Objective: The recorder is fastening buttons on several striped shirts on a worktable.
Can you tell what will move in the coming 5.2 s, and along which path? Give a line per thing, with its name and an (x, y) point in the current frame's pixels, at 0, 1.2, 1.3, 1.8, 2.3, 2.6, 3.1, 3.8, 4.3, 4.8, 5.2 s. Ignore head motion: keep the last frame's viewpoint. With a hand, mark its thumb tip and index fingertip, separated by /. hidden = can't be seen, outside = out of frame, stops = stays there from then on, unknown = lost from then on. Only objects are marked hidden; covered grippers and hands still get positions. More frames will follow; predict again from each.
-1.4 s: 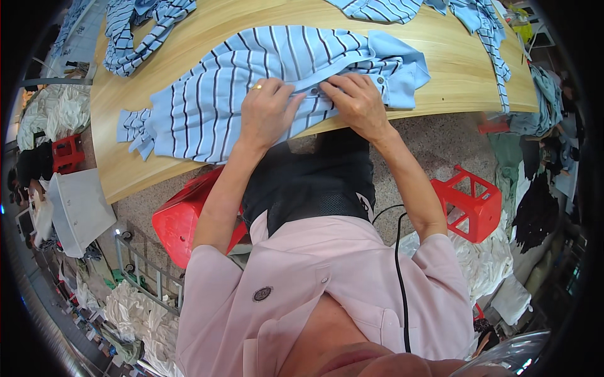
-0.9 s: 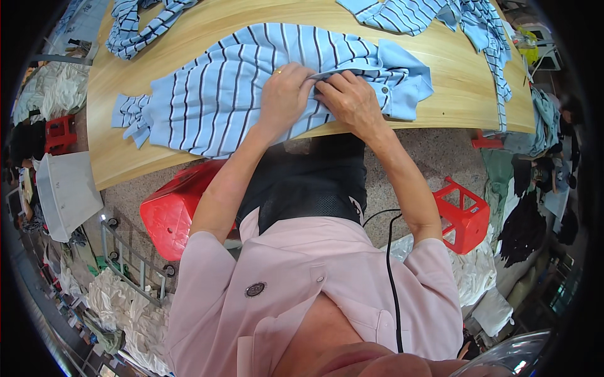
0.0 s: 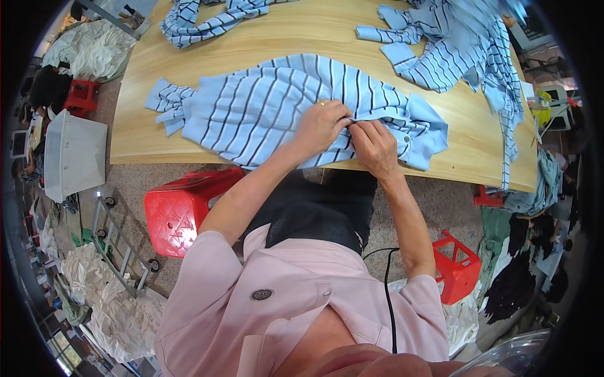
light blue striped polo shirt: (294, 110) (293, 109) (295, 109) (299, 110) (307, 114) stops
left hand: (348, 122)/(346, 118) (347, 133)/(346, 125) (347, 131)/(346, 125) (345, 130)/(349, 125) (362, 128)/(364, 124) (363, 131)/(364, 127) (366, 130)/(364, 126) (364, 132)/(362, 130) (363, 139)/(362, 132) (362, 131)/(361, 128) (355, 138)/(362, 136)
right hand: (356, 137)/(353, 127) (358, 136)/(355, 131) (358, 135)/(356, 131) (361, 133)/(360, 128) (376, 143)/(373, 135) (368, 145)/(369, 138) (369, 143)/(368, 136) (374, 146)/(374, 137) (374, 143)/(375, 139) (373, 137)/(373, 136) (401, 126)/(408, 117)

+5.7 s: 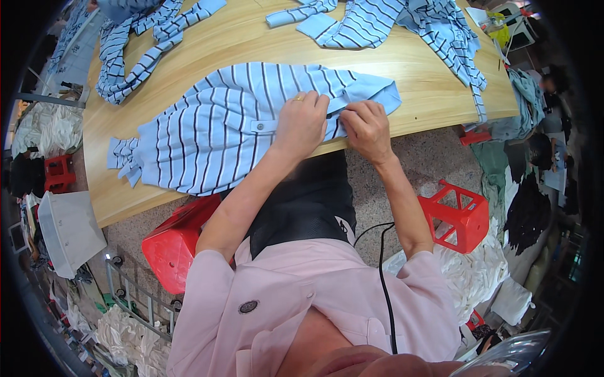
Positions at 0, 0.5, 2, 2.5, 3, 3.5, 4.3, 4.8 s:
left hand: (319, 116)/(321, 108) (324, 108)/(323, 106) (327, 117)/(327, 111) (329, 120)/(326, 113) (328, 118)/(321, 115) (321, 114)/(323, 109) (342, 112)/(345, 108) (343, 111)/(344, 106)
right hand: (345, 117)/(345, 113) (332, 121)/(330, 111) (340, 123)/(338, 118) (338, 117)/(336, 107) (339, 117)/(336, 111) (335, 117)/(335, 112) (352, 119)/(352, 109) (352, 118)/(352, 110)

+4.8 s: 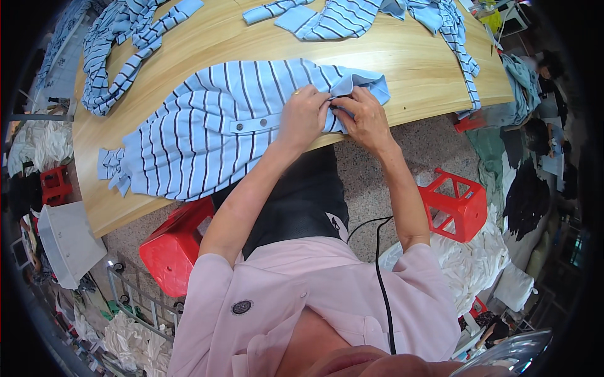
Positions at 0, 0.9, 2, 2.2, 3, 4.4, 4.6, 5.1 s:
light blue striped polo shirt: (236, 127) (235, 126) (234, 126) (234, 126) (234, 126) (222, 151) (247, 182) (299, 224)
left hand: (328, 104)/(328, 98) (331, 100)/(325, 100) (330, 112)/(327, 105) (330, 112)/(327, 106) (328, 108)/(324, 106) (273, 157)/(274, 128) (320, 239)/(340, 218) (257, 218)/(269, 141)
right hand: (338, 111)/(337, 102) (341, 110)/(340, 106) (343, 117)/(341, 113) (343, 116)/(342, 114) (338, 111)/(337, 109) (369, 217)/(374, 190) (356, 228)/(327, 135) (329, 228)/(301, 204)

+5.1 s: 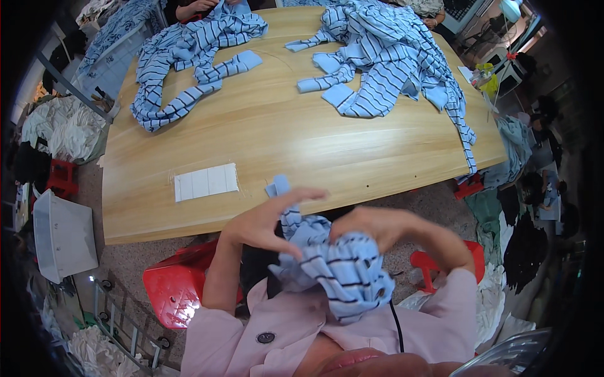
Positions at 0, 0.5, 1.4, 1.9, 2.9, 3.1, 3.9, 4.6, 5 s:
light blue striped polo shirt: (335, 264) (374, 20) (364, 21) (364, 21) hidden hidden hidden hidden hidden
light blue striped polo shirt: hidden hidden (401, 51) (396, 48) (329, 174) (324, 176) (317, 181) (316, 189) (310, 199)
left hand: (305, 253)/(322, 193) (270, 206)/(249, 180) (269, 213)/(251, 186) (270, 214)/(251, 186) (243, 180)/(239, 174) (271, 208)/(256, 187) (265, 210)/(263, 203) (262, 201)/(266, 180) (253, 221)/(258, 200)
right hand: (360, 268)/(337, 248) (376, 28)/(386, 11) (391, 42)/(390, 24) (372, 56)/(373, 50) (401, 175)/(401, 159) (375, 186)/(383, 159) (341, 171)/(325, 159) (323, 263)/(326, 242) (350, 172)/(359, 147)

